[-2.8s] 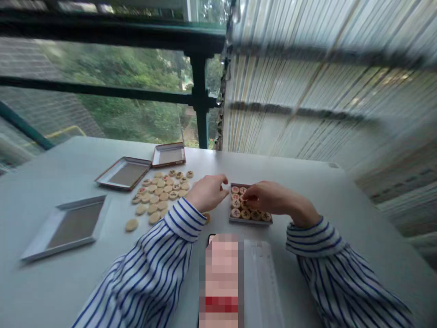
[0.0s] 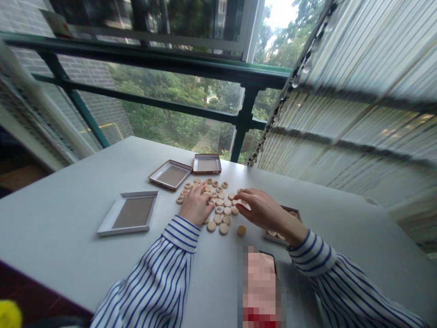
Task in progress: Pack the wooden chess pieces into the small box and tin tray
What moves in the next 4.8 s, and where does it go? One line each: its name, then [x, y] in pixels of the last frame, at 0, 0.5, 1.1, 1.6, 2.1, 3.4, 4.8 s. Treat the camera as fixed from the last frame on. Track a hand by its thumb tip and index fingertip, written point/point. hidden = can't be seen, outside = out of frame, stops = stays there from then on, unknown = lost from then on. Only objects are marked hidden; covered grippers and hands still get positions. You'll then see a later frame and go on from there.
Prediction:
round wooden chess piece: [212, 200] [215, 194] [244, 203] [279, 220] [287, 234] [288, 234] [289, 238]
left hand: [214, 204]/[213, 199] [217, 199]/[217, 193] [246, 210]/[246, 201] [283, 227]/[283, 217] [287, 240]/[289, 229] [285, 233]/[283, 230] [288, 233]/[284, 232]
right hand: [238, 205]/[233, 202] [253, 206]/[247, 201] [292, 219]/[283, 213] [306, 234]/[299, 228] [295, 241]/[288, 232] [297, 241]/[290, 233] [296, 242]/[289, 236]

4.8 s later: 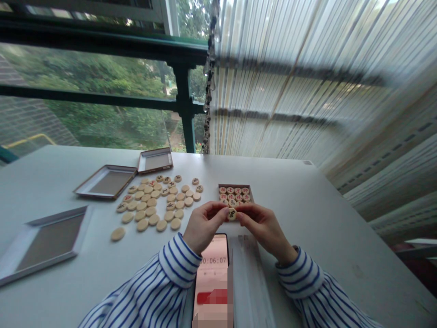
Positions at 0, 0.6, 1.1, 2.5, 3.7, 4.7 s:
round wooden chess piece: [232, 214] [231, 212] [232, 211] [243, 198] [241, 200] [240, 201]
left hand: [230, 210]/[230, 209] [229, 209]/[231, 208] [229, 209]/[230, 209] [221, 213]/[223, 204] stops
right hand: [237, 216]/[233, 211] [235, 218]/[232, 210] [236, 219]/[233, 207] [244, 202]/[241, 198] [243, 202]/[241, 201] [242, 204]/[241, 204]

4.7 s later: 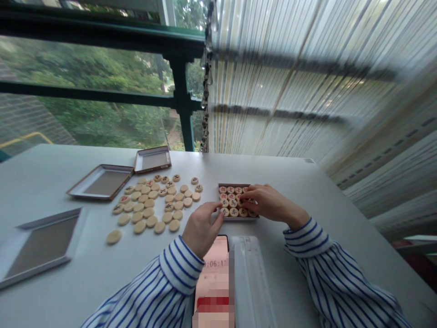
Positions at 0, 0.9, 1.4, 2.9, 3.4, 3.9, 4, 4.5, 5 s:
left hand: [221, 213]/[223, 205] [221, 213]/[224, 206] [221, 213]/[223, 205] [222, 212]/[224, 206] [222, 211]/[224, 208] [181, 194]/[180, 190] [169, 192]/[168, 189] [168, 207]/[169, 198] [171, 207]/[170, 200]
right hand: [243, 204]/[242, 204] [246, 199]/[242, 199] [246, 201]/[243, 204] [256, 179]/[251, 176] [252, 184]/[246, 180] [248, 187]/[243, 185] [245, 189]/[239, 186] [197, 197]/[193, 195] [193, 203]/[189, 201]

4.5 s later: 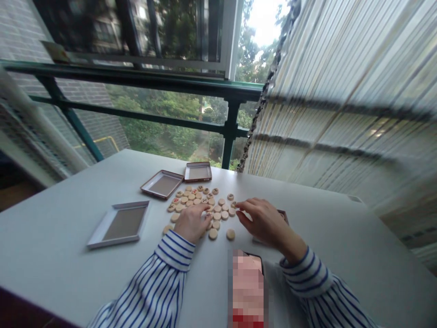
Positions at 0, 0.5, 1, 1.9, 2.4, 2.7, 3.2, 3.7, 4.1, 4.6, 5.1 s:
round wooden chess piece: [210, 209] [207, 214] [209, 214] [212, 206] [227, 209] [241, 208] [275, 200] [277, 203] [279, 206] [280, 208] [281, 209]
left hand: [209, 216]/[210, 208] [211, 216]/[210, 210] [212, 216]/[211, 210] [215, 210]/[214, 200] [228, 213]/[225, 204] [242, 213]/[239, 203] [277, 204]/[272, 196] [278, 208]/[275, 199] [278, 211]/[275, 200] stops
right hand: [239, 213]/[235, 210] [234, 217]/[229, 214] [234, 218]/[230, 215] [238, 214]/[234, 211] [260, 211]/[254, 206] [275, 213]/[267, 207] [296, 207]/[286, 200] [291, 208]/[282, 205] [283, 209]/[276, 206] [285, 210]/[278, 208] [284, 214]/[277, 210]

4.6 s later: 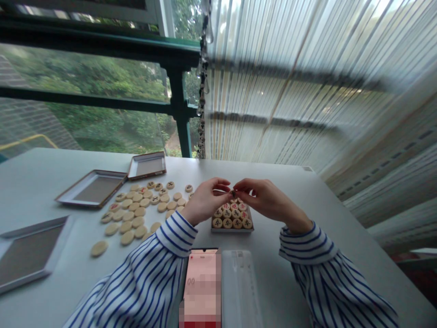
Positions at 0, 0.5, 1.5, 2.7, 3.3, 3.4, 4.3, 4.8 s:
round wooden chess piece: [234, 193] [234, 194] [245, 201] [245, 210] stops
left hand: [235, 197]/[231, 186] [235, 194]/[231, 187] [217, 193]/[216, 185] [216, 198]/[217, 188] stops
right hand: [239, 194]/[233, 193] [238, 199]/[233, 195] [247, 204]/[244, 203] [247, 214]/[246, 213] stops

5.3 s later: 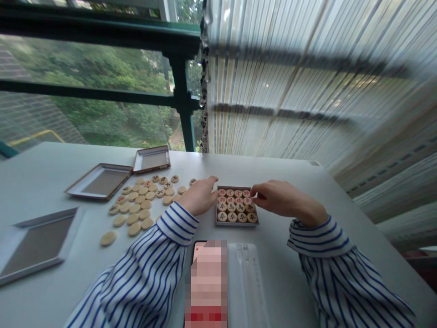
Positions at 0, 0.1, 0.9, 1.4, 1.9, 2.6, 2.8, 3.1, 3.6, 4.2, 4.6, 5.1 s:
round wooden chess piece: [114, 210] [114, 210] [114, 210] hidden hidden [114, 204] [112, 203] [107, 199] [135, 197] [174, 195] [209, 185] [231, 182]
left hand: [219, 191]/[219, 180] [219, 190]/[218, 179] [194, 185]/[195, 185] [141, 190]/[146, 189] [114, 202]/[115, 196] [119, 208]/[121, 199] [116, 207]/[118, 197] [117, 202]/[117, 191] [143, 201]/[141, 191] [182, 198]/[182, 188] [214, 192]/[213, 181] [234, 188]/[234, 178]
right hand: [254, 199]/[251, 199] [253, 194]/[251, 194] [247, 186]/[244, 188] [226, 196]/[224, 196] [173, 194]/[172, 197] [149, 204]/[149, 203] [152, 204]/[150, 203] [156, 203]/[156, 203] [175, 202]/[172, 202] [221, 197]/[216, 193] [240, 188]/[234, 185] [247, 181]/[241, 183]

